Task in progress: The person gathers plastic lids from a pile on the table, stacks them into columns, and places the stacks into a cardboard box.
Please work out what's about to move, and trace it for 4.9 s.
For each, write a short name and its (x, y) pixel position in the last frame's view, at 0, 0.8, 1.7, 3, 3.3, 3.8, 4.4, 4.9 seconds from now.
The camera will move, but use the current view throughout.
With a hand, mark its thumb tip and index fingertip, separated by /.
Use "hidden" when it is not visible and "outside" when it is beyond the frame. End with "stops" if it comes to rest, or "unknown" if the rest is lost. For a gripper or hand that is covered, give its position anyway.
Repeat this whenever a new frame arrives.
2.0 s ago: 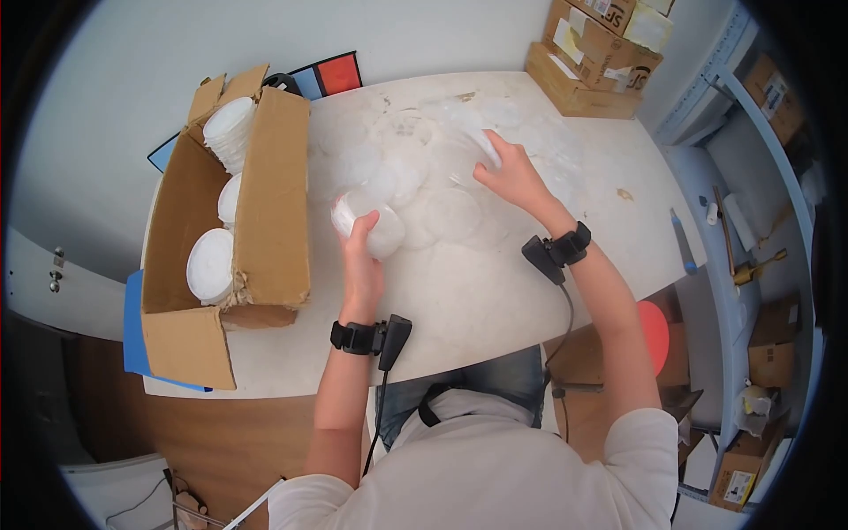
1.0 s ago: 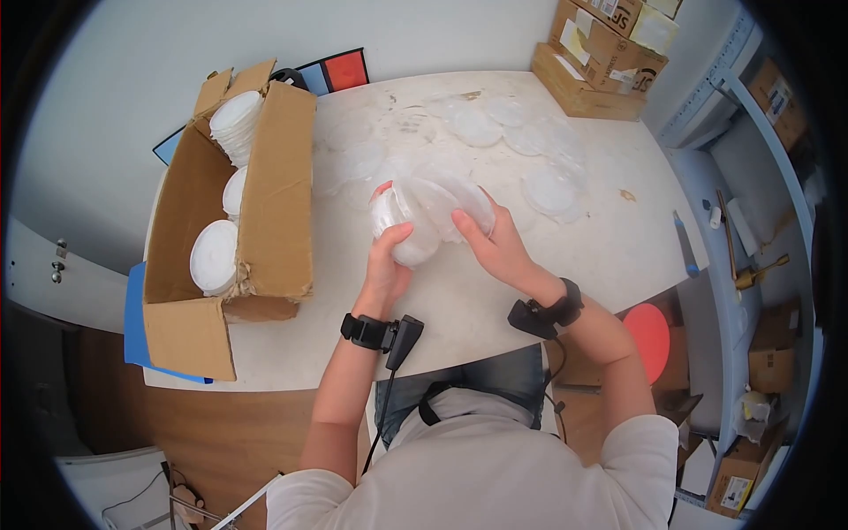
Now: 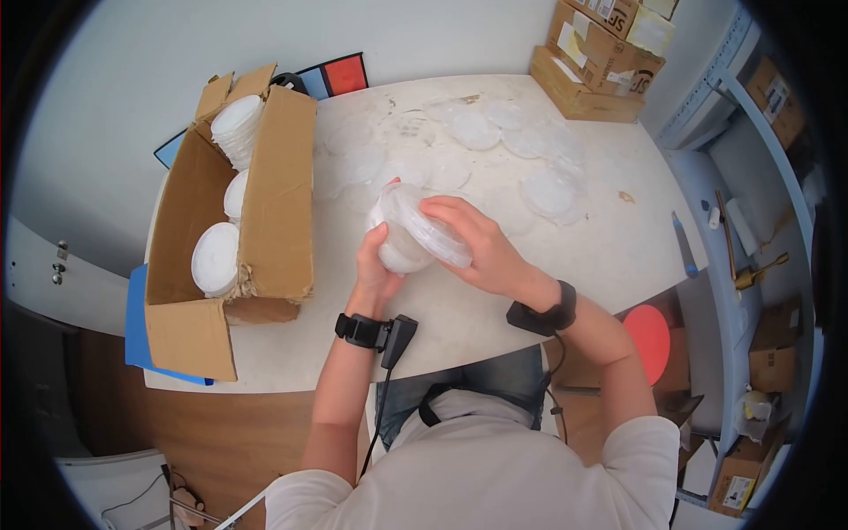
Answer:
stack of translucent plastic lids: (400, 235) (411, 228) (416, 240) (421, 236) (423, 239) (411, 224) (428, 171) (224, 182)
bunch of clear plastic lids: (431, 227) (454, 199) (438, 219) (437, 232) (433, 236) hidden hidden hidden
left hand: (385, 223)/(402, 188) (397, 232)/(405, 190) (417, 242)/(419, 197) (430, 238)/(421, 189) (435, 244)/(424, 197) (392, 227)/(411, 193) (418, 211)/(410, 196) (408, 214)/(424, 210)
right hand: (445, 253)/(427, 207) (468, 226)/(460, 172) (427, 261)/(436, 181) (425, 283)/(423, 190) (419, 286)/(416, 196) (441, 211)/(441, 172) (442, 182)/(444, 143) (223, 164)/(229, 165)

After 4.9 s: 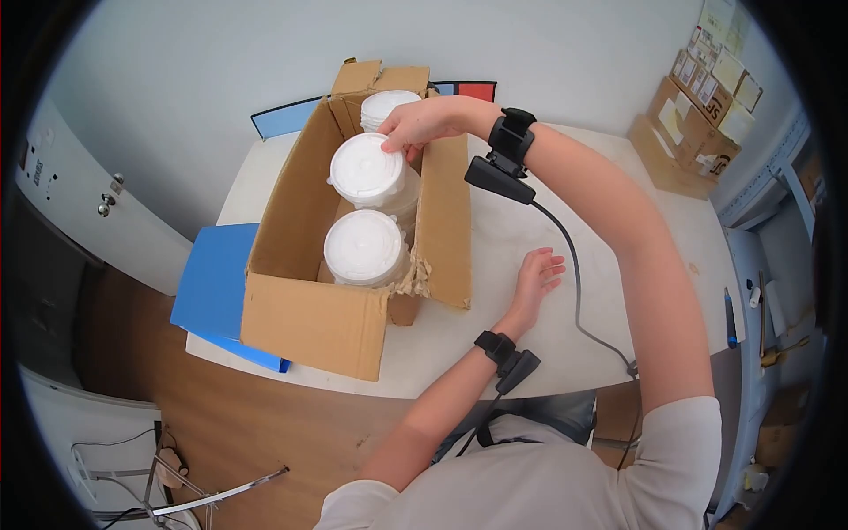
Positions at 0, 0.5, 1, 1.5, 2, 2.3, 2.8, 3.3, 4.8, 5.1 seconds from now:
stack of translucent plastic lids: (368, 170) (381, 185) (388, 172) stops
small stack of clear plastic lids: hidden hidden hidden (646, 260) (643, 258) (651, 248) (560, 240) (581, 264) (531, 253) (563, 269)
clear plastic lid: hidden hidden hidden hidden hidden (633, 264) (602, 273) (582, 242) hidden hidden
clear plastic lid: hidden hidden hidden hidden hidden hidden hidden hidden (621, 236) (579, 247)
left hand: (546, 252)/(552, 250) (547, 255)/(556, 254) (550, 256)/(557, 255) (546, 259)/(540, 246) (567, 259)/(558, 238) (617, 256)/(603, 239) (549, 217)/(551, 200) (567, 227)/(590, 222) (530, 233)/(534, 217) (549, 229)/(563, 224)
right hand: (383, 151)/(381, 153) (337, 203)/(338, 190) (426, 114)/(422, 98) (645, 287)/(648, 245) (637, 280)/(641, 259) (661, 268)/(655, 248) (624, 274)/(619, 259) (604, 236)/(606, 233) (630, 240)/(625, 229) (599, 262)/(593, 247)

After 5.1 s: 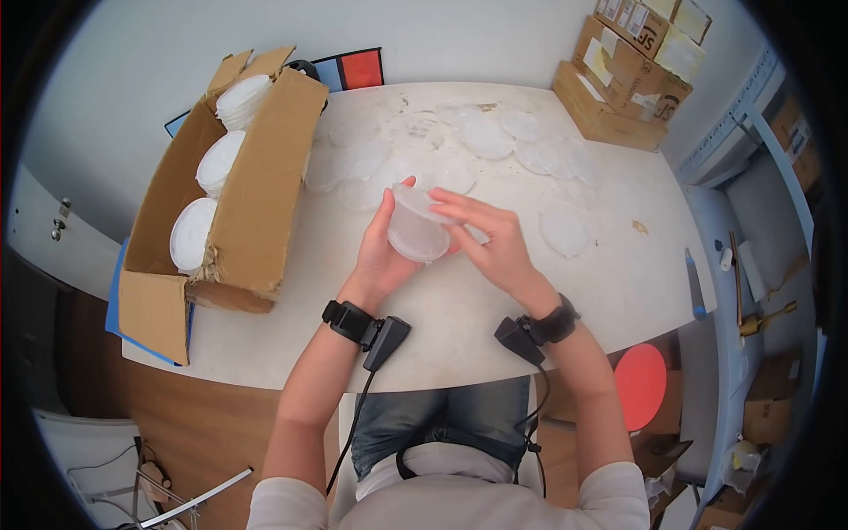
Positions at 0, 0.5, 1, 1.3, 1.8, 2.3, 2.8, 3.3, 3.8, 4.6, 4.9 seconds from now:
small stack of clear plastic lids: (417, 235) (392, 220) (386, 225) (380, 223) (401, 240) (400, 260) (402, 250) (417, 243) (418, 244) (386, 242) (385, 238)
clear plastic lid: (424, 204) (393, 214) hidden hidden hidden hidden hidden hidden hidden hidden hidden
few clear plastic lids: hidden hidden hidden hidden (351, 152) (370, 171) (498, 109) (491, 178) (490, 189) hidden hidden
left hand: (380, 187)/(417, 181) (357, 187)/(391, 175) (341, 189)/(398, 177) (343, 188)/(393, 175) (389, 227)/(421, 205) (386, 260)/(440, 237) (385, 238)/(435, 217) (402, 223)/(445, 202) (419, 233)/(442, 207) (376, 233)/(423, 208) (373, 226)/(418, 202)
right hand: (456, 221)/(445, 201) (429, 243)/(407, 213) (387, 267)/(365, 200) (374, 281)/(364, 203) (376, 155)/(374, 131) (376, 195)/(357, 153) (488, 133)/(491, 96) (512, 164)/(497, 140) (526, 174)/(526, 163) (481, 278)/(490, 252) (485, 294)/(491, 254)

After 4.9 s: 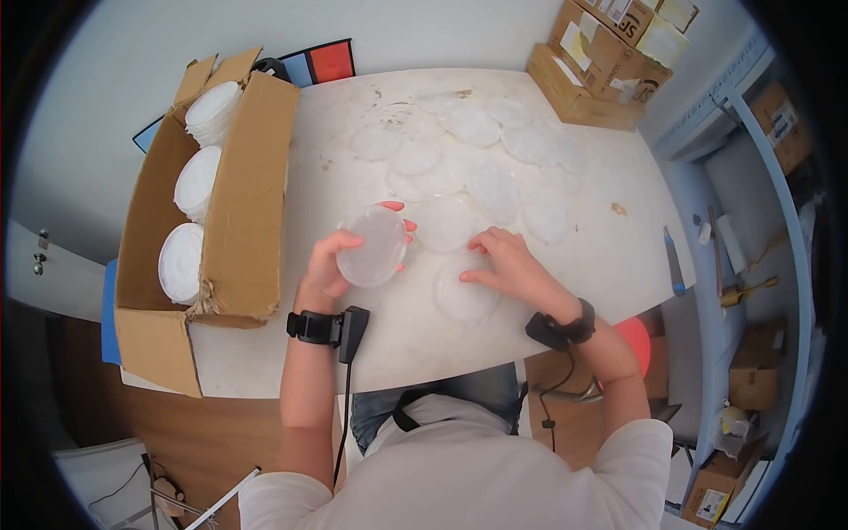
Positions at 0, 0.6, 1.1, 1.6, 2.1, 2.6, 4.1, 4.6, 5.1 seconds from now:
small stack of clear plastic lids: (371, 246) (369, 240) (371, 242) (372, 241) (370, 241) (372, 241) (393, 263) (392, 261) (389, 256)
bunch of translucent plastic lids: (466, 289) (483, 298) (549, 221) (544, 257) (509, 200) (504, 184) (533, 204) (485, 240) (477, 225)
left hand: (359, 238)/(400, 206) (358, 231)/(395, 203) (358, 231)/(396, 205) (362, 233)/(399, 205) (359, 232)/(397, 204) (360, 232)/(398, 203) (393, 259)/(426, 230) (397, 246)/(420, 234) (391, 239)/(417, 225)
right hand: (470, 287)/(474, 248) (488, 309)/(489, 266) (549, 223)/(559, 199) (544, 271)/(549, 224) (512, 209)/(502, 163) (508, 180)/(514, 164) (537, 192)/(520, 191) (489, 234)/(489, 218) (475, 213)/(472, 197)

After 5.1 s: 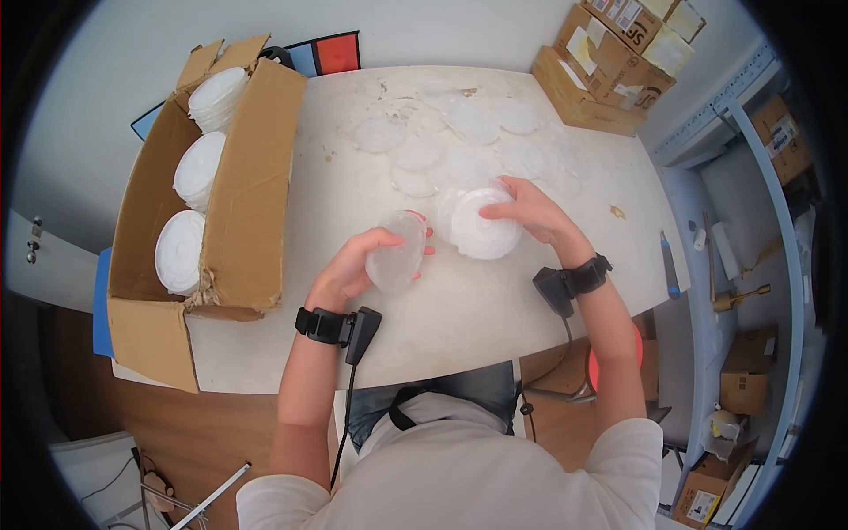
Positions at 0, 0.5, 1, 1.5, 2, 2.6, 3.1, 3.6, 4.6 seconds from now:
small stack of clear plastic lids: (396, 250) (374, 228) (385, 221) (400, 231) (403, 228) (408, 236) (421, 235) (466, 226) (414, 218)
bunch of translucent plastic lids: (482, 223) (482, 194) (471, 213) (439, 246) (441, 238) (448, 243) (440, 247) (475, 238) (443, 218)
left hand: (399, 233)/(424, 221) (363, 202)/(392, 195) (348, 187)/(398, 179) (358, 206)/(420, 181) (373, 215)/(416, 180) (414, 255)/(425, 191) (422, 236)/(411, 178) (460, 215)/(449, 185) (428, 222)/(412, 170)
right hand: (482, 211)/(478, 195) (489, 185)/(483, 168) (485, 212)/(468, 184) (448, 249)/(437, 215) (453, 234)/(438, 205) (456, 234)/(441, 206) (447, 239)/(439, 205) (469, 262)/(482, 202) (442, 275)/(441, 187)

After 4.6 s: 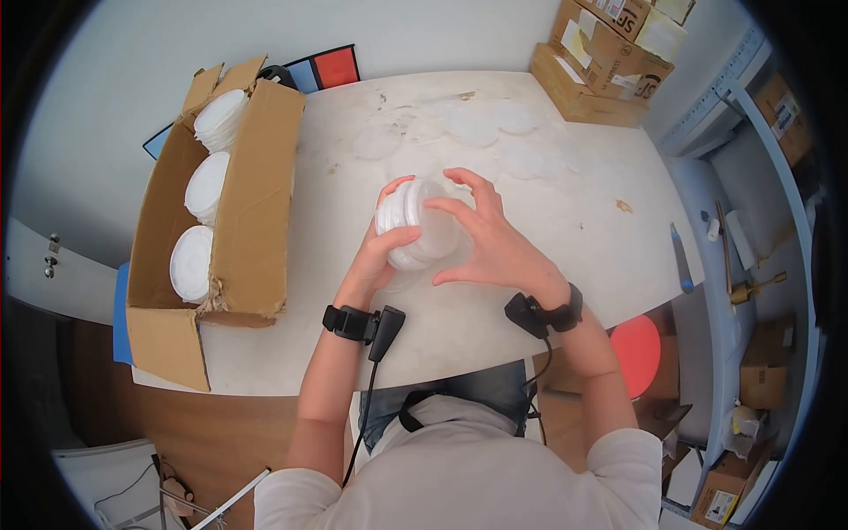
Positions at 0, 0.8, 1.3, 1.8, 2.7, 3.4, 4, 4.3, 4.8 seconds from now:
small stack of clear plastic lids: (408, 224) (415, 222) (419, 234) (422, 230) (448, 248) (430, 259) (197, 167) stops
bunch of translucent plastic lids: (436, 223) (436, 223) (460, 225) (455, 220) (454, 244) hidden hidden hidden hidden
left hand: (420, 228)/(406, 177) (437, 240)/(419, 182) (435, 250)/(421, 181) (454, 258)/(425, 185) (470, 292)/(451, 205) (428, 271)/(394, 210) (186, 154)/(191, 142) (184, 138)/(171, 126) (416, 290)/(408, 235)
right hand: (439, 278)/(431, 193) (422, 267)/(424, 187) (447, 249)/(445, 185) (448, 241)/(447, 184) (432, 267)/(435, 200) (467, 223)/(460, 184) (448, 231)/(439, 211) (459, 212)/(456, 200) (465, 210)/(465, 196)

